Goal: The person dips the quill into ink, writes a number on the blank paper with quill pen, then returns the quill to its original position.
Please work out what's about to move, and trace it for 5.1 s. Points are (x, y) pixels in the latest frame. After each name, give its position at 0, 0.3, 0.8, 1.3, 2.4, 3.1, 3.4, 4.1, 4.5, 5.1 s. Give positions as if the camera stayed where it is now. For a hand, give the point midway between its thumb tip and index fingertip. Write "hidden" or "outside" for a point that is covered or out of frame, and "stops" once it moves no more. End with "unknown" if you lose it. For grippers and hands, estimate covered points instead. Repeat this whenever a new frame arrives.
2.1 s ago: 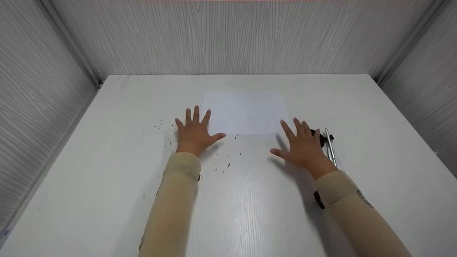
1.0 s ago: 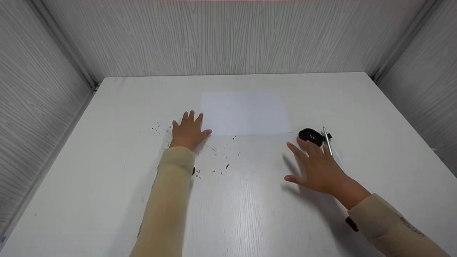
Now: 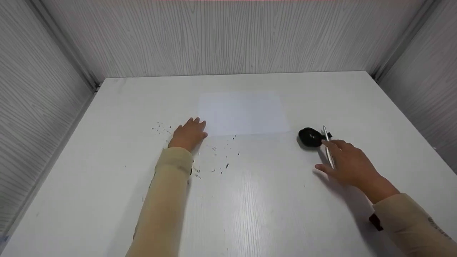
white feather quill pen: (331, 157) (331, 157) (331, 157) (330, 159) (332, 156) (330, 155) (328, 156) (321, 156) (337, 147) (346, 137)
white sheet of paper: (243, 112) (242, 115) (240, 120) (241, 127) hidden (244, 137) stops
right hand: (316, 150) (320, 144) (324, 140) (323, 137) (324, 137) (318, 133) (315, 134) (312, 138) (314, 132) (318, 126)

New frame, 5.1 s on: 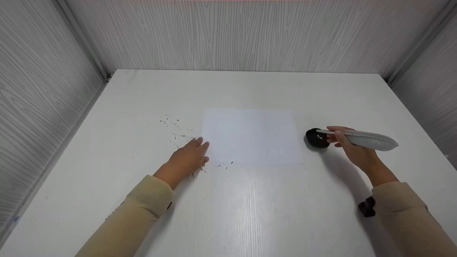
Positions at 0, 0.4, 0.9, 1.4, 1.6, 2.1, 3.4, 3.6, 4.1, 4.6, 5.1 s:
white feather quill pen: (358, 138) (361, 140) (359, 138) (356, 139) (357, 138) (360, 129) (308, 118) (299, 118) (286, 119) (282, 120) (277, 122)
right hand: (327, 127) (327, 130) (325, 133) (323, 136) (323, 136) (324, 123) (281, 114) (274, 116) (264, 118) (260, 121) (255, 124)

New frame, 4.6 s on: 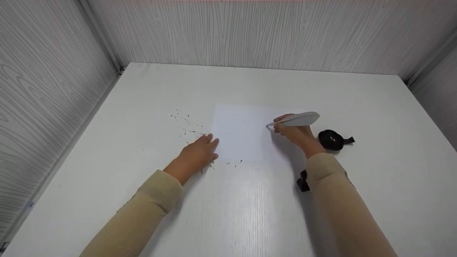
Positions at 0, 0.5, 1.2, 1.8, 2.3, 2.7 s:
white feather quill pen: (293, 120) (288, 122) (285, 126) (290, 131) (297, 133) (303, 132)
right hand: (272, 120) (266, 123) (261, 129) (264, 135) (271, 138) (275, 137)

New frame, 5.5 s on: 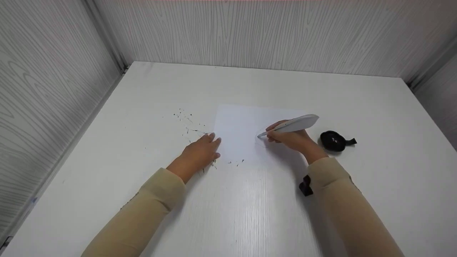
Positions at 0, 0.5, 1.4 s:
white feather quill pen: (289, 126) (289, 127) (300, 119)
right hand: (265, 129) (263, 131) (269, 119)

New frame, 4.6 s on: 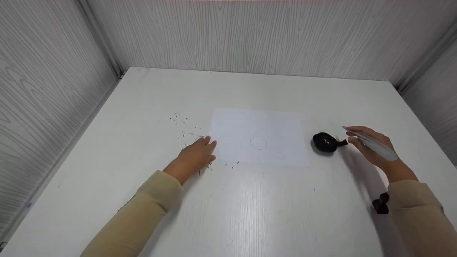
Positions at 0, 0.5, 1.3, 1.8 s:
white feather quill pen: (371, 143) (354, 160) (350, 171) (349, 173)
right hand: (344, 130) (345, 147) (343, 153) (342, 155)

